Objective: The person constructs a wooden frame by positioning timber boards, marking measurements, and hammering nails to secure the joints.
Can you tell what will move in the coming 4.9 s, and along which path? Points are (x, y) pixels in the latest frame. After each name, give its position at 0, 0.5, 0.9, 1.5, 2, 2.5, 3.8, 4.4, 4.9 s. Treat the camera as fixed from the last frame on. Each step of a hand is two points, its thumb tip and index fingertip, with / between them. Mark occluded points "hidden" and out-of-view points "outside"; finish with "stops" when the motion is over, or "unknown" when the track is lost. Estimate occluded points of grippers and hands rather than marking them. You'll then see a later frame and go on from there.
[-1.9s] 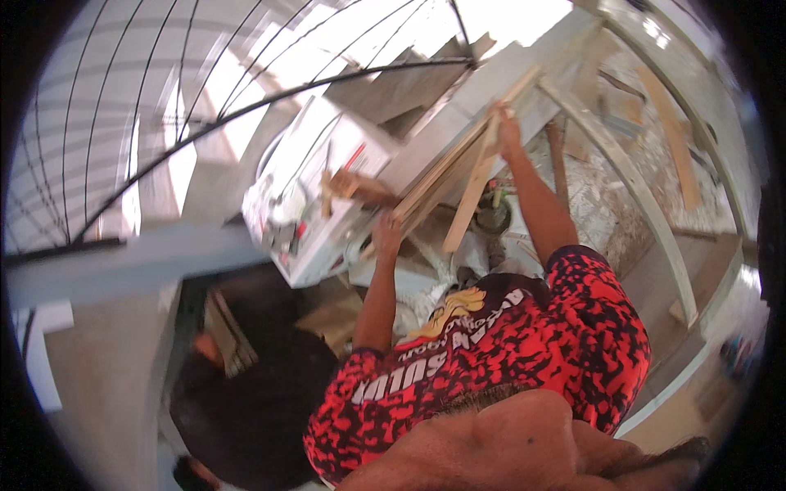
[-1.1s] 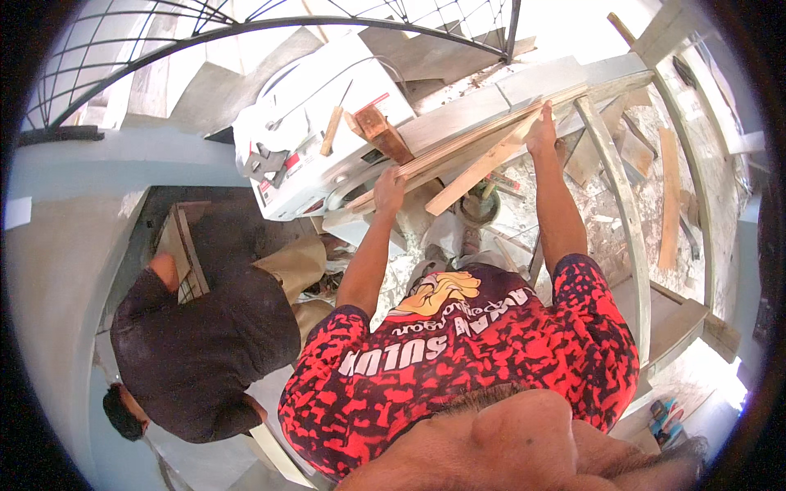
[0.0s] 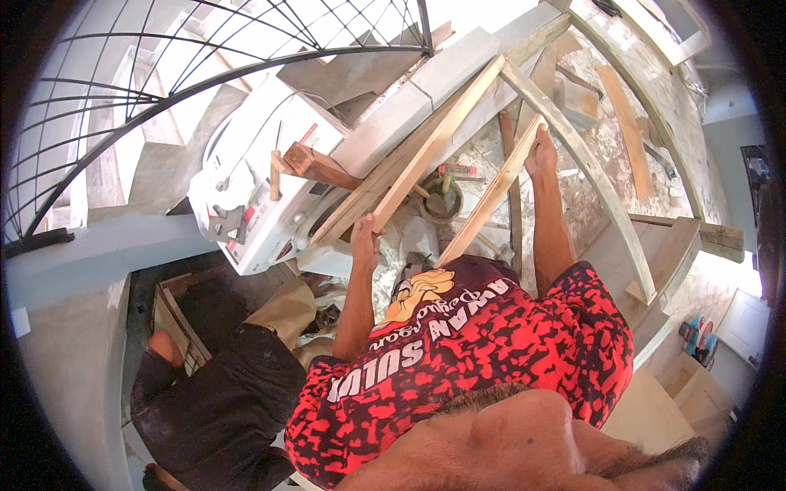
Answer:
long plywood strip: (436, 141) (437, 155) (457, 183) (457, 197) (455, 220) (438, 252) (428, 262) stops
short plywood strip: (494, 194) (485, 179) (495, 169) (492, 155) (471, 130) (434, 239) (426, 254) stops
left hand: (370, 217)/(373, 218) (363, 226)/(366, 224) (373, 227)/(369, 226) (370, 199)/(366, 198) (370, 203)/(363, 198) (369, 212)/(368, 210) (363, 242)/(361, 246) stops
right hand: (543, 125)/(533, 119) (462, 111)/(457, 95) (460, 79)/(435, 76) (518, 8)/(503, 18) (425, 121)/(421, 87) (389, 228)/(390, 207) (432, 253)/(426, 248) (478, 258)/(470, 253) (475, 262)/(467, 257)

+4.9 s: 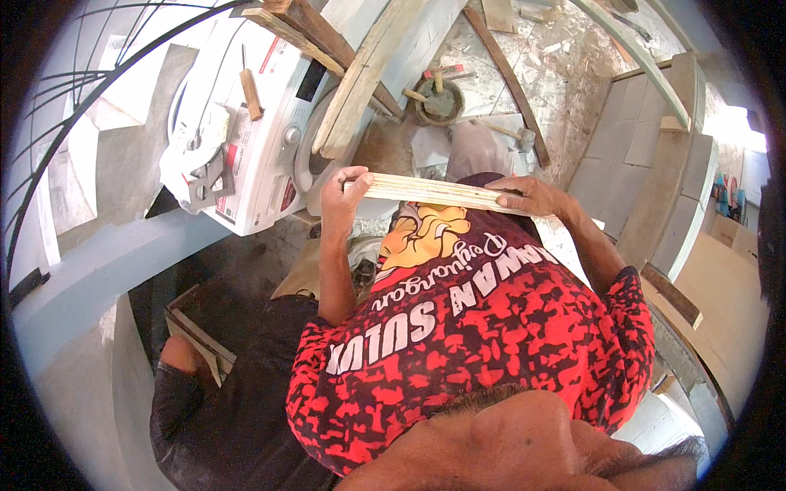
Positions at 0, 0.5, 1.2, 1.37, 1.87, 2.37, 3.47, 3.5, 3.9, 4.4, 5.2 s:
long plywood strip: (452, 198) (482, 199) (491, 173) (488, 164) (408, 170) (345, 187) (302, 110) (302, 109) (334, 89) (349, 96) (359, 94)
short plywood strip: (442, 187) (471, 188) (478, 163) (476, 154) (386, 157) (337, 167) (322, 98) (322, 97) (357, 88) (370, 90) (374, 88)
left hand: (368, 176)/(364, 172) (367, 176)/(367, 176) (345, 172)/(339, 163) (386, 192)/(379, 190) (430, 179)/(420, 144) (409, 187)/(393, 149) (292, 163)/(338, 89) (290, 162)/(337, 88) (334, 138)/(337, 100) (342, 124)/(348, 100) (328, 67)/(339, 52)
right hand: (501, 201)/(491, 191) (507, 210)/(500, 181) (521, 183)/(515, 156) (520, 173)/(513, 145) (471, 170)/(459, 138) (431, 166)/(419, 133) (367, 169)/(350, 138) (365, 169)/(353, 140) (374, 163)/(370, 123) (383, 155)/(384, 119) (390, 134)/(386, 113)

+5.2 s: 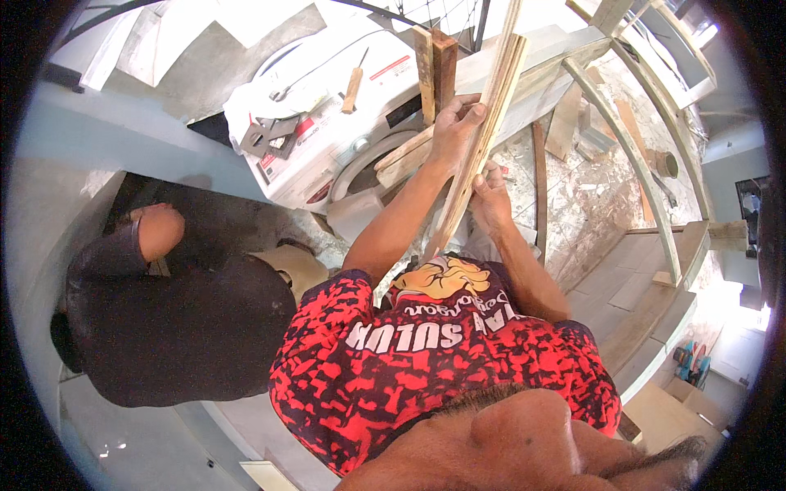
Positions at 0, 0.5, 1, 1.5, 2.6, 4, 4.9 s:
long plywood strip: (476, 135) (510, 135) (528, 133) (522, 128) (512, 143) (551, 76) (525, 80)
short plywood strip: (489, 137) (522, 136) (537, 137) (527, 141) (513, 160) (564, 79) (532, 85)
left hand: (481, 105)/(481, 101) (478, 159)/(477, 160) (471, 203)/(465, 200) (477, 196)/(468, 204) (490, 180)/(484, 190) (504, 132)/(484, 123) (471, 119)/(455, 115)
right hand: (479, 174)/(477, 160) (525, 148)/(514, 141) (541, 140)/(527, 130) (531, 149)/(517, 140) (518, 164)/(508, 154) (552, 75)/(549, 80) (534, 72)/(535, 78)

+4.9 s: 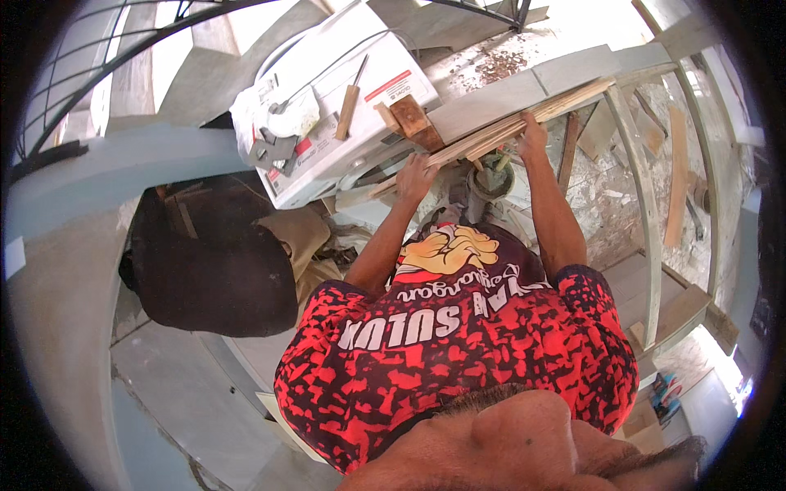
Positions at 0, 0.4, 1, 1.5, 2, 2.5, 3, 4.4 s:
left hand: (437, 166)/(425, 157) (435, 164)/(422, 156) (437, 163)/(425, 158) (437, 165)/(423, 159) (441, 165)/(433, 158) (441, 166)/(434, 159) (443, 167)/(436, 161) (455, 172)/(438, 160)
right hand: (524, 113)/(528, 114) (522, 120)/(529, 119) (517, 129)/(523, 128) (501, 140)/(508, 134) (509, 131)/(515, 126) stops

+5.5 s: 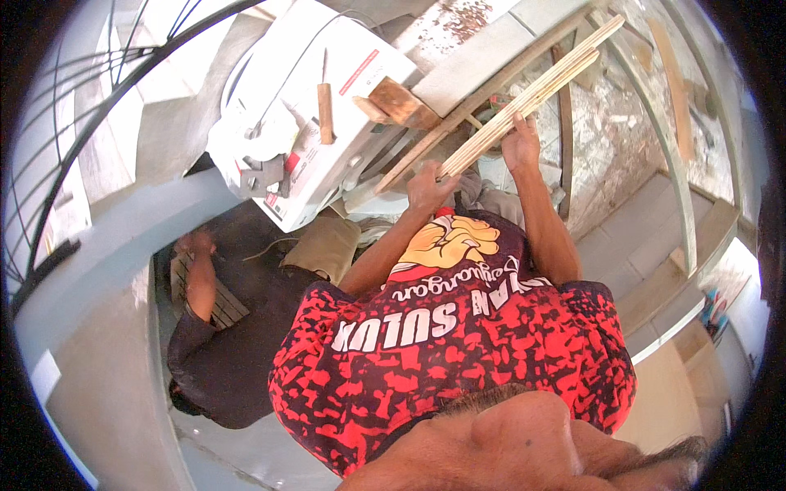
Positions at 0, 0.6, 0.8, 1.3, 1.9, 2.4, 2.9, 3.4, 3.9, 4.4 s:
long plywood strip: (526, 96) (510, 115) (542, 155) (527, 100) (500, 76) stops
short plywood strip: (522, 110) (510, 126) (537, 160) (522, 102) (500, 78) stops
left hand: (456, 179)/(438, 165) (456, 182)/(444, 180) (495, 190)/(487, 187) (487, 122)/(484, 120) (478, 103)/(473, 104) stops
right hand: (515, 114)/(515, 102) (515, 131)/(508, 127) (541, 158)/(536, 154) (522, 103)/(520, 101) (499, 78)/(502, 78) (502, 81)/(504, 81) (498, 79)/(500, 79) (528, 93)/(520, 83) (492, 106)/(484, 99) (482, 104)/(476, 99)

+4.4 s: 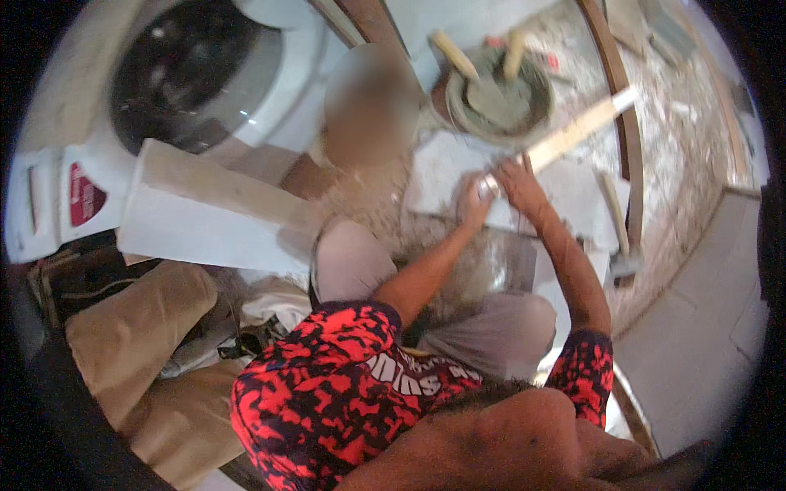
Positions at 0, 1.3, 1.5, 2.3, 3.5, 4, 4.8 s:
claw hammer with orange handle: (583, 292) (583, 292) (583, 292) (583, 292) (583, 292) (584, 269) (529, 210)
left hand: (492, 192)/(481, 174) (490, 197)/(483, 177) (488, 195)/(484, 177) (495, 169)/(495, 168) (502, 170)/(497, 166) (503, 171)/(500, 169) (500, 179)/(493, 176)
right hand: (504, 184)/(494, 170) (509, 185)/(492, 167) (504, 183)/(493, 168) (509, 186)/(496, 155) (630, 224)/(624, 231) (580, 289)/(590, 286) (536, 247)/(538, 230)

